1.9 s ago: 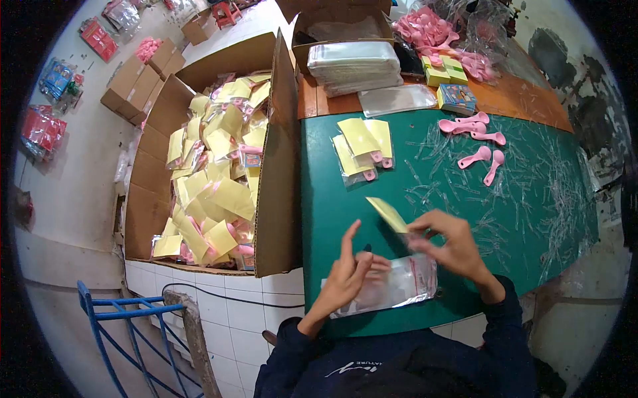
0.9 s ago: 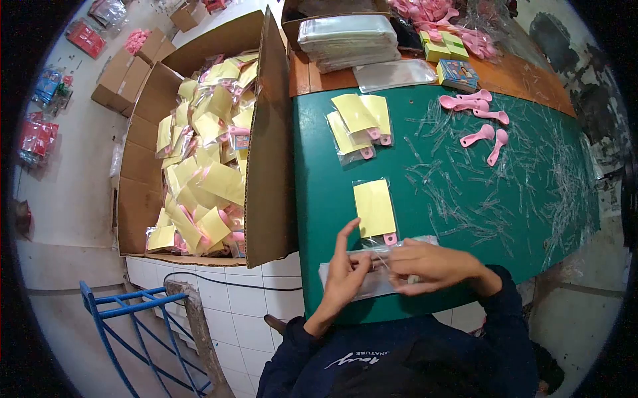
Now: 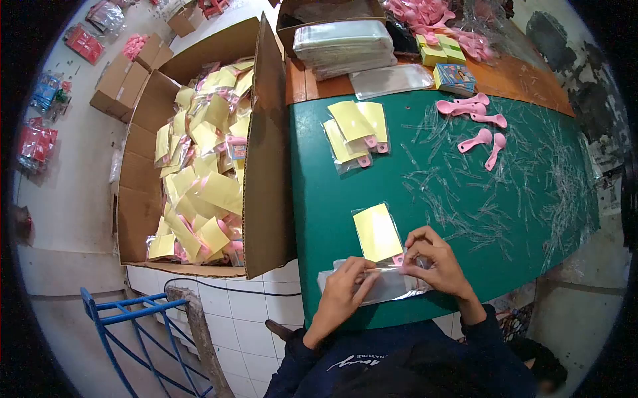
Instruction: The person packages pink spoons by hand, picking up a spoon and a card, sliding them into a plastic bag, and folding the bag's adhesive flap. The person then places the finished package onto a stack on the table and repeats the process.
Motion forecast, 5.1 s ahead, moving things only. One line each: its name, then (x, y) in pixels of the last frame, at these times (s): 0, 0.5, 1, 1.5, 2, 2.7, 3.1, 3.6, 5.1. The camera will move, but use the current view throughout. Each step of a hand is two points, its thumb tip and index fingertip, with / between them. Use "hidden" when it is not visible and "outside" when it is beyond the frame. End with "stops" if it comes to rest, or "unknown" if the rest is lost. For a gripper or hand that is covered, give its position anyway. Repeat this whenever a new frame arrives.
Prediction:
clear packet with yellow card and pink spoon: (378, 235) (377, 234) (375, 218) (377, 108) stops
pink plastic spoon: (477, 139) (477, 139) (477, 139) (493, 140) (473, 204) (439, 231) (430, 244) (434, 250) (394, 270)
clear plastic bag: hidden hidden hidden (400, 274) (394, 270) (385, 269) (386, 272) (393, 270) (395, 269)
pink plastic spoon: (495, 149) (495, 149) (495, 149) (495, 165) (505, 165) stops
left hand: (374, 277)/(370, 270) (370, 264)/(361, 261) (369, 248)/(365, 221) (399, 262)/(400, 248) (392, 262)/(391, 248) (385, 254)/(380, 243) (393, 258)/(396, 238) (399, 260)/(403, 239) (400, 269)/(408, 214)
right hand: (404, 270)/(407, 261) (404, 249)/(408, 248) (446, 215)/(441, 201) (493, 132)/(488, 120) (494, 202)/(496, 189) (463, 226)/(467, 213) (453, 233)/(456, 218) (453, 247)/(459, 233) (483, 165)/(482, 150)

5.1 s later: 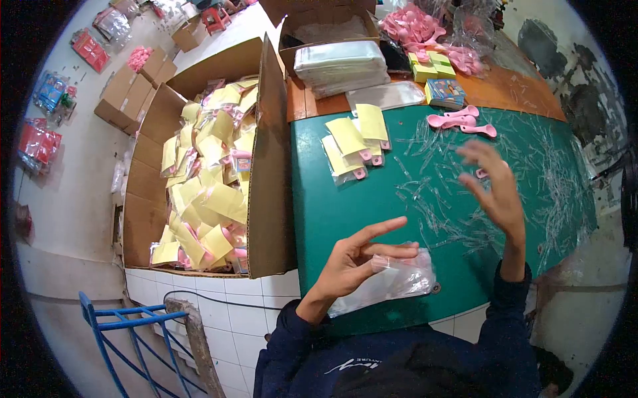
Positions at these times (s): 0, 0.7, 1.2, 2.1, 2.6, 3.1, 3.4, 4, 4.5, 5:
pink plastic spoon: (384, 261) (372, 261) (374, 247) (386, 262) (394, 247) (374, 238) (374, 238) (368, 253) (367, 255) (367, 260)
clear plastic bag: (387, 265) (369, 250) (379, 242) (390, 252) (394, 238) (357, 224) (356, 224) (353, 235) stops
picture card with yellow back: hidden (445, 87) (410, 207) (396, 242) (387, 232) (354, 221) (354, 221) (352, 231) (350, 230) (351, 236)
left hand: (391, 263)/(398, 215) (360, 230)/(372, 227) (372, 223)/(380, 222) (384, 256)/(385, 226) (358, 252)/(345, 213) (357, 281)/(345, 251) (360, 284)/(347, 251) (355, 273)/(338, 243) (350, 282)/(343, 256) (355, 282)/(343, 252)
right hand: (468, 170)/(466, 156) (459, 79)/(466, 74) (442, 201)/(433, 188) (407, 248)/(409, 235) (413, 229)/(415, 224) (380, 288)/(377, 273) (374, 287)/(373, 276) (375, 305)/(373, 294) (374, 292)/(376, 279) (363, 303)/(363, 294)

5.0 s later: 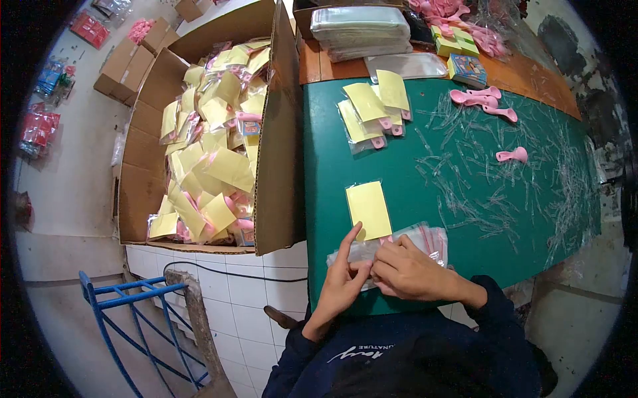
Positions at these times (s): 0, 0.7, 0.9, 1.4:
pink plastic spoon: (385, 238) (396, 233) (399, 252) (402, 258)
clear plastic bag: (369, 214) (377, 216) (380, 232) (382, 235)
picture card with yellow back: (369, 210) (376, 211) (378, 227) (381, 231)
left hand: (370, 261)/(358, 227) (373, 266)/(387, 264) (364, 281)/(369, 266) (375, 276)/(371, 271)
right hand: (377, 284)/(379, 274) (408, 266)/(410, 238) (409, 266)/(410, 256) (407, 268)/(408, 259)

